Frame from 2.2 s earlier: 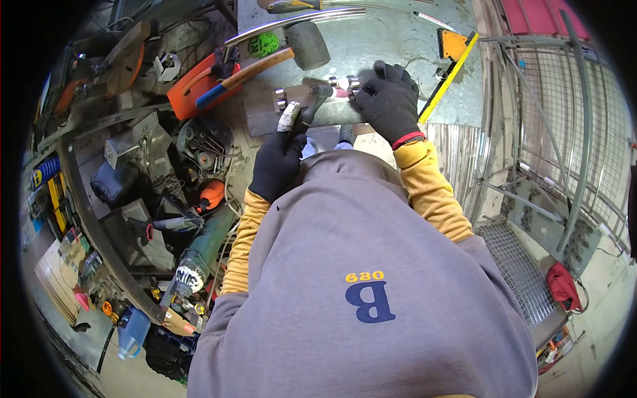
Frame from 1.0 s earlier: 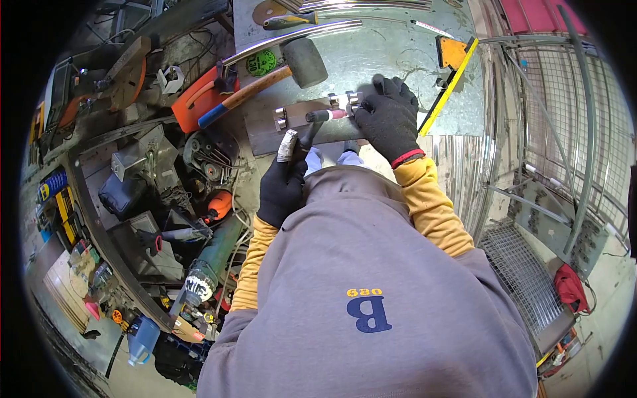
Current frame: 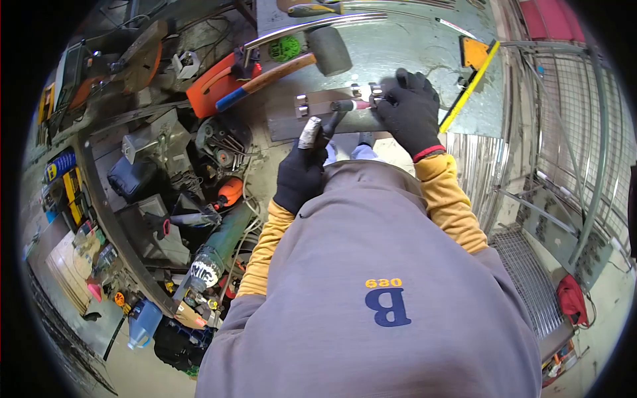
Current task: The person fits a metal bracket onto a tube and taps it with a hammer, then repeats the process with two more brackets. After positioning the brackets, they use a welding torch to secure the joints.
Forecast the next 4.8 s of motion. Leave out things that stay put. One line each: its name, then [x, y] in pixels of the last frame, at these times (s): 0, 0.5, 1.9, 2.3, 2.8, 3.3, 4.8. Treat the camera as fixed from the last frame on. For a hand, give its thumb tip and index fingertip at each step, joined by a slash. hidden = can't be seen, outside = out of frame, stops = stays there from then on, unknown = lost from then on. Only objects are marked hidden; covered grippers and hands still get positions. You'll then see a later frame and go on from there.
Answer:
welding torch with pink nozzle: [332, 120] [332, 91] [326, 115] [334, 121] stops
left hand: [321, 155]/[315, 122] [319, 128]/[312, 92] [313, 152]/[306, 122] [323, 152]/[315, 123] stops

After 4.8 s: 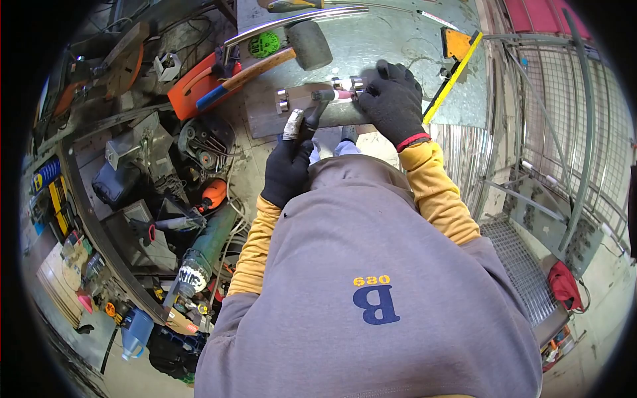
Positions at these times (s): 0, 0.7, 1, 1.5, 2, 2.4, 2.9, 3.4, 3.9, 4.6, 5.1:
welding torch with pink nozzle: [316, 111] [318, 110] [319, 112] [316, 110] [319, 110] [317, 107] [244, 148] [239, 138] hidden hidden hidden
left hand: [308, 147]/[299, 118] [310, 144]/[299, 114] [313, 144]/[302, 119] [311, 142]/[299, 116] [311, 143]/[300, 116] [308, 142]/[296, 114] [248, 178]/[227, 154] [244, 158]/[239, 156] [276, 100]/[277, 97] [290, 106]/[288, 104] [231, 134]/[228, 123]
right hand: [361, 97]/[369, 85] [361, 97]/[368, 82] [362, 97]/[370, 89] [360, 97]/[368, 81] [364, 96]/[369, 84] [358, 97]/[367, 87] [365, 95]/[373, 87] [376, 124]/[383, 124] [375, 123]/[383, 103] [370, 122]/[380, 104] [370, 116]/[374, 98]

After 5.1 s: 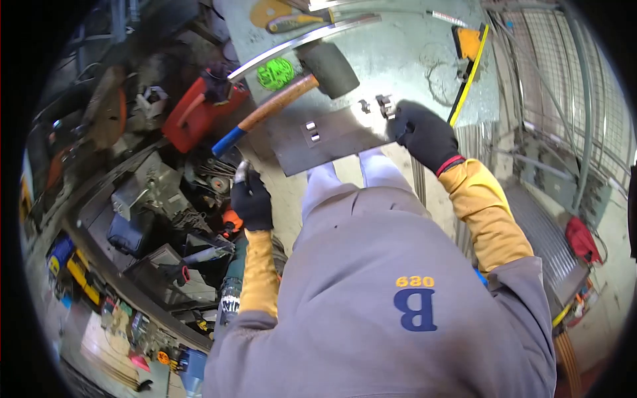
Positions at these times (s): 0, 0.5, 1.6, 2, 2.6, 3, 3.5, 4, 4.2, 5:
rubber mallet with wooden and blue handle: [297, 90] [297, 90] [297, 90] [297, 90] [297, 90] [297, 90] [293, 88] [300, 110] [337, 158] [352, 161]
narrow metal bracket with two clips: [352, 126] [352, 126] [359, 140] [394, 154] [360, 172] [372, 168] [388, 158] [390, 151] stops
left hand: [256, 171]/[250, 160] [332, 141]/[292, 126] [349, 182]/[338, 173] [347, 178]/[350, 150] [354, 159]/[349, 154] [325, 151]/[321, 139] [286, 107]/[274, 82] [292, 138]/[289, 134] [329, 183]/[330, 165] [342, 182]/[329, 161]
right hand: [399, 132]/[399, 112] [400, 137]/[402, 130] [353, 143]/[332, 143] [388, 159]/[374, 147] [356, 169]/[343, 159] [365, 168]/[353, 158] [380, 151]/[377, 159] [380, 141]/[390, 147] [379, 144]/[391, 145] [374, 143]/[388, 143]

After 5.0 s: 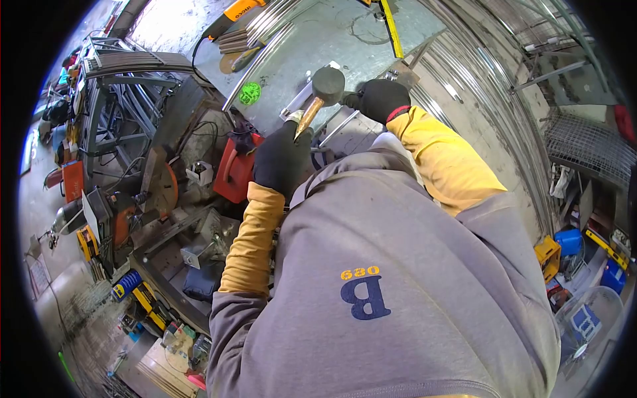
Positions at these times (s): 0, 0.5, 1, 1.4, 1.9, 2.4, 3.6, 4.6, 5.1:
rubber mallet with wooden and blue handle: [310, 113] [306, 106] [311, 105] [312, 110] [302, 107] [258, 115] [260, 112] [260, 116] [275, 90]
narrow metal bracket with two clips: [356, 101] [360, 102] [359, 102] [358, 101] [358, 101] [362, 99] [339, 88] [370, 109] [368, 105]
left hand: [309, 131]/[298, 125] [306, 119]/[297, 113] [310, 122]/[298, 108] [310, 126]/[299, 122] [307, 122]/[297, 112] [267, 130]/[268, 129] [268, 121]/[268, 125] [267, 126]/[266, 121] [280, 100]/[267, 99]
right hand: [342, 103]/[363, 101] [344, 103]/[364, 101] [344, 104]/[363, 101] [344, 102]/[365, 99] [345, 102]/[366, 99] [364, 96]/[347, 98] [343, 83]/[326, 77] [362, 104]/[375, 122] [357, 101]/[376, 117]

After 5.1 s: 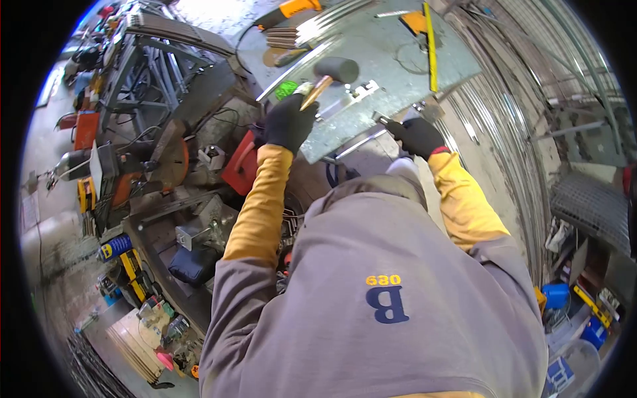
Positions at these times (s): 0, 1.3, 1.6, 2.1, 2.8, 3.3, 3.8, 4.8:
rubber mallet with wooden and blue handle: [314, 95] [319, 82] stops
narrow metal bracket with two clips: [396, 129] [371, 126] [365, 145] [369, 166] [367, 178] [363, 177] [362, 175] [381, 134]
shiny steel tube: [293, 70] [292, 106] [294, 130] [304, 155] [305, 172] [302, 173] [302, 171] [256, 125]
left hand: [317, 105]/[304, 101] [252, 118]/[261, 96] [264, 140]/[267, 123] [267, 158]/[274, 145] [273, 173]/[273, 169] [273, 173]/[272, 169] [274, 171]/[274, 166] [244, 144]/[252, 145]
right hand: [387, 124]/[401, 143] [373, 130]/[370, 134] [363, 143]/[361, 155] [360, 181]/[366, 174] [357, 192]/[371, 181] [354, 192]/[367, 179] [355, 187]/[367, 177] [375, 127]/[368, 125]

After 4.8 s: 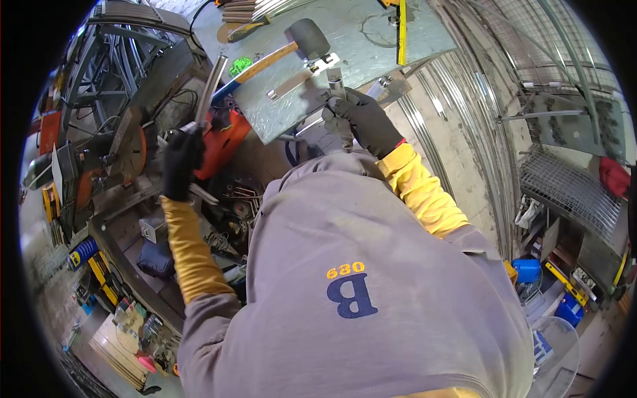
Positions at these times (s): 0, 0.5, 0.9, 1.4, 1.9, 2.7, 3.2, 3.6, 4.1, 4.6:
narrow metal bracket with two clips: [340, 109] [328, 109] stops
shiny steel tube: [204, 107] [251, 101] stops
left hand: [194, 129]/[203, 129] [251, 115]/[258, 116] [257, 111]/[260, 111] stops
right hand: [333, 102]/[326, 100] [325, 97]/[307, 90] stops

